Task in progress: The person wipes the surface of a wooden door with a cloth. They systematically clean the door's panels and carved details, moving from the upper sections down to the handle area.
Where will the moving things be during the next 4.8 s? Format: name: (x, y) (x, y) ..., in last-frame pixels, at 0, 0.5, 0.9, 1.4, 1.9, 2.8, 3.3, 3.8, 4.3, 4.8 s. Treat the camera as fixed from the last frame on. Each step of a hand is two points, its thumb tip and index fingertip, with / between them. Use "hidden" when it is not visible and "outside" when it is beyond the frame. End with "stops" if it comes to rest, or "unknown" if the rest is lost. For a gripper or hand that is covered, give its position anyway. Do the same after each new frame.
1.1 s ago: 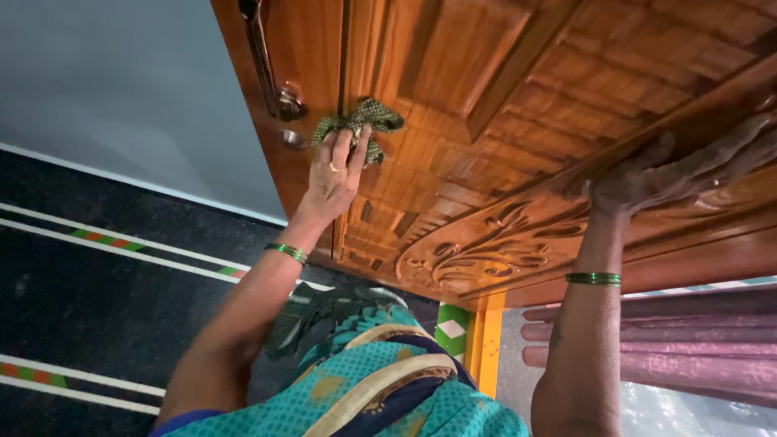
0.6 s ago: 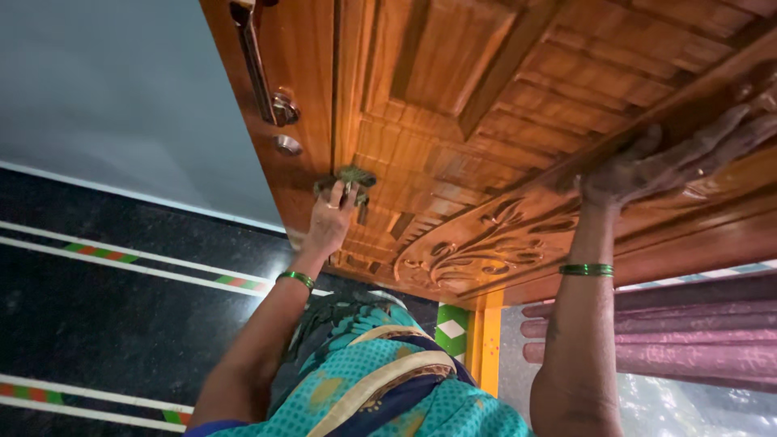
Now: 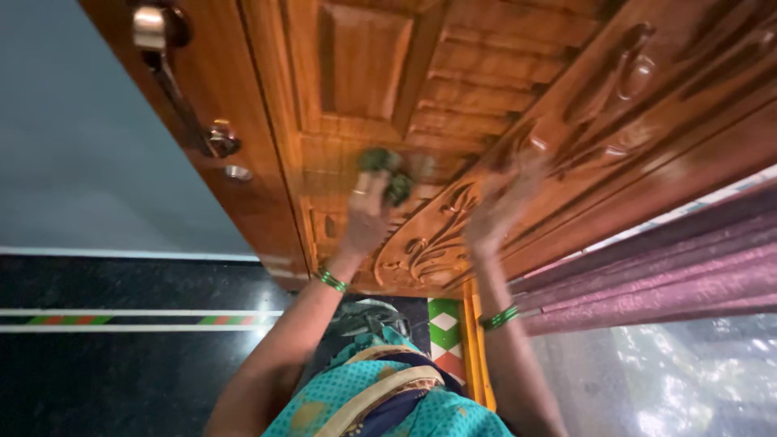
green checked cloth: (386, 174) (436, 208) (464, 156) (369, 160) (445, 182) (378, 206) (319, 199) (341, 213) (387, 218) (312, 222)
left hand: (385, 194)/(386, 168) (419, 223)/(426, 210) (365, 151)/(366, 103) (349, 138)/(365, 113) (365, 158)/(372, 117) (365, 163)/(367, 123) (360, 170)/(376, 137) (359, 173)/(376, 139) (361, 168)/(367, 140) (364, 171)/(367, 142)
right hand: (505, 183)/(537, 162) (438, 223)/(445, 200) (449, 175)/(449, 154) (363, 193)/(353, 162) (436, 212)/(430, 182) (368, 226)/(376, 201) (313, 233)/(304, 213) (345, 240)/(332, 220) (382, 244)/(381, 221) (314, 252)/(300, 237)

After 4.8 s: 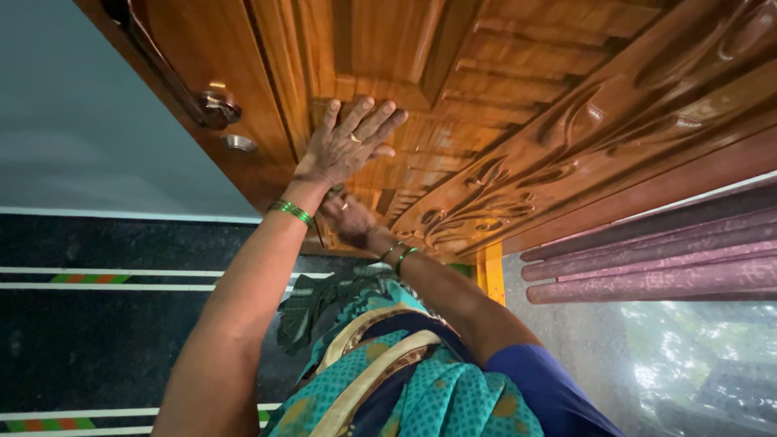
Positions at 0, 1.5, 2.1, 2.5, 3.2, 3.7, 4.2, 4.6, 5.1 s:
green checked cloth: (333, 193) (347, 204) (423, 210) (513, 138) outside hidden hidden hidden hidden
left hand: (396, 145)/(403, 113) (395, 146)/(403, 117) (395, 148)/(405, 118) (390, 152)/(402, 121) (412, 128)/(411, 85) unknown
right hand: (336, 225)/(321, 209) (354, 224)/(354, 200) (421, 215)/(427, 202) (485, 165)/(505, 144) outside unknown

